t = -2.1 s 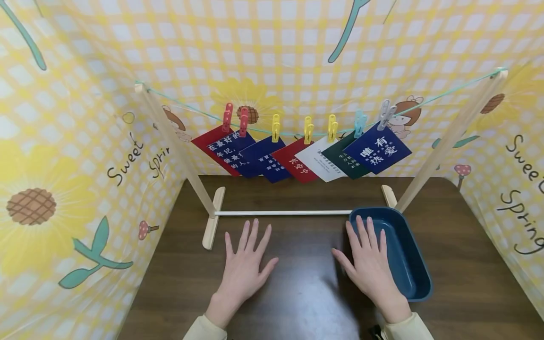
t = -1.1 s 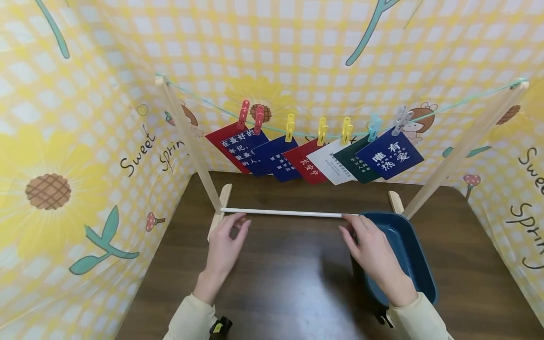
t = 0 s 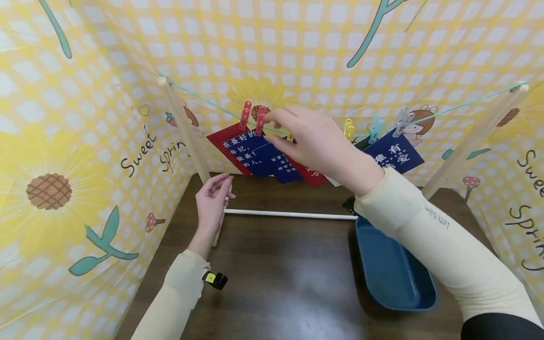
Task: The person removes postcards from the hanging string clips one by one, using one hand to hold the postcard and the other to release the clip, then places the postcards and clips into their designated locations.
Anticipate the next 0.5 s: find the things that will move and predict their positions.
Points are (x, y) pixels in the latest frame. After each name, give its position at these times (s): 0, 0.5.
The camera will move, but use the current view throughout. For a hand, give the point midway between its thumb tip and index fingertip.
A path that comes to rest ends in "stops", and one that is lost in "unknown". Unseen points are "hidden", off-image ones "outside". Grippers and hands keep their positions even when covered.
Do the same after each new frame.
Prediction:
right hand: (256, 132) (237, 105)

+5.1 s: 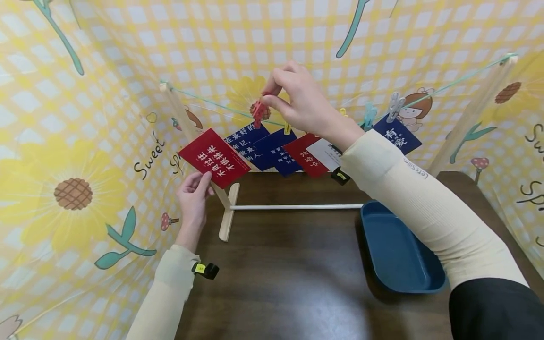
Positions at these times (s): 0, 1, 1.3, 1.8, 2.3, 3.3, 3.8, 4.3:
red postcard with white lettering: (214, 159) (219, 166) (222, 167) (229, 170) (238, 175) (251, 178) (258, 180) (264, 184)
red clothespin: (258, 110) (285, 117) (294, 120) (301, 126) (304, 137) (326, 151) (339, 161) (348, 168)
left hand: (202, 172) (206, 180) (209, 181) (215, 184) (222, 188) (234, 190) (239, 192) (245, 196)
right hand: (255, 99) (280, 109) (288, 112) (296, 119) (299, 133) (321, 147) (331, 160) (340, 167)

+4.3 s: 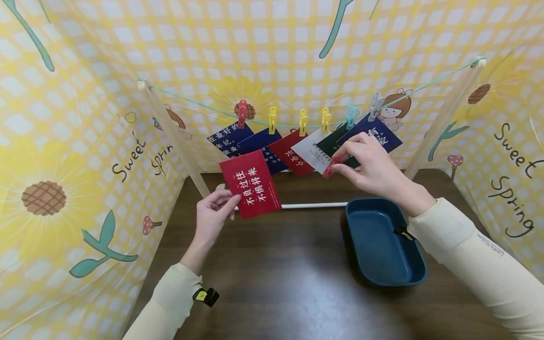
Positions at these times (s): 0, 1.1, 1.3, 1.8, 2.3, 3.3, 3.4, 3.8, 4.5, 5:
red postcard with white lettering: (250, 184) (263, 197) (264, 199) (268, 204) (277, 211) (287, 224) (287, 225) (289, 230) (293, 241) (292, 249)
red clothespin: (332, 167) (340, 178) (343, 181) (346, 182) (350, 185) (351, 196) (351, 197) (355, 201) (364, 214) (368, 223)
left hand: (230, 196) (241, 206) (242, 207) (246, 212) (254, 217) (264, 228) (264, 229) (266, 233) (272, 241) (272, 248)
right hand: (324, 166) (332, 176) (333, 178) (336, 181) (340, 184) (339, 194) (340, 195) (343, 200) (351, 213) (353, 223)

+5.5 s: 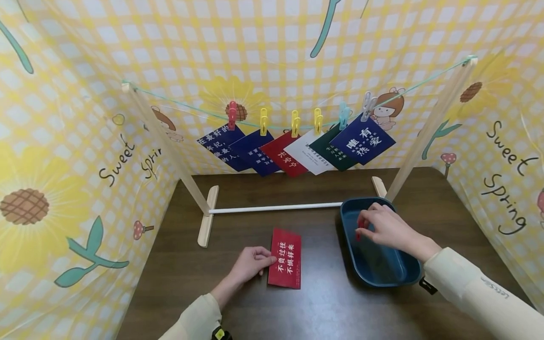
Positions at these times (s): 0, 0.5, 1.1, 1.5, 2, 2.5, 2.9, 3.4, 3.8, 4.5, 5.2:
red clothespin: (361, 230) (361, 234) (361, 241) (361, 246) (360, 249) (362, 251) stops
left hand: (266, 257) (264, 262) (262, 266) (262, 266) stops
right hand: (347, 228) (346, 231) (346, 235) (346, 240) stops

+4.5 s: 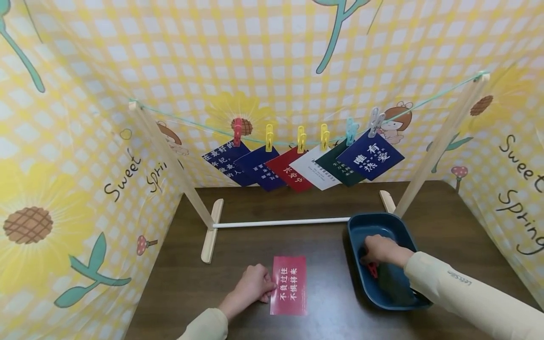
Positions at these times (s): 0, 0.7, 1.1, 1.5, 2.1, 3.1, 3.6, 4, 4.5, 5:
left hand: (265, 286) (265, 287) (265, 287) (266, 287) (264, 285) (259, 280) (259, 263) (254, 252) (254, 249) (252, 245)
right hand: (353, 259) (353, 259) (353, 260) (353, 261) (353, 261) (359, 256) (354, 252) (352, 249) (343, 242) (333, 241)

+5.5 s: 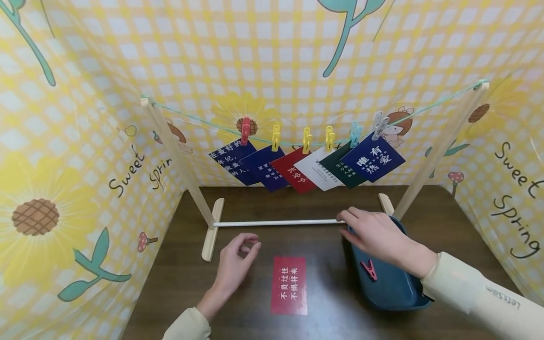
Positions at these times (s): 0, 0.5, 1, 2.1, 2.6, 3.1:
left hand: (251, 240) (247, 235) (240, 219) (223, 194) (221, 182) (223, 175)
right hand: (329, 227) (319, 222) (308, 215) (277, 182) (262, 152) (247, 124)

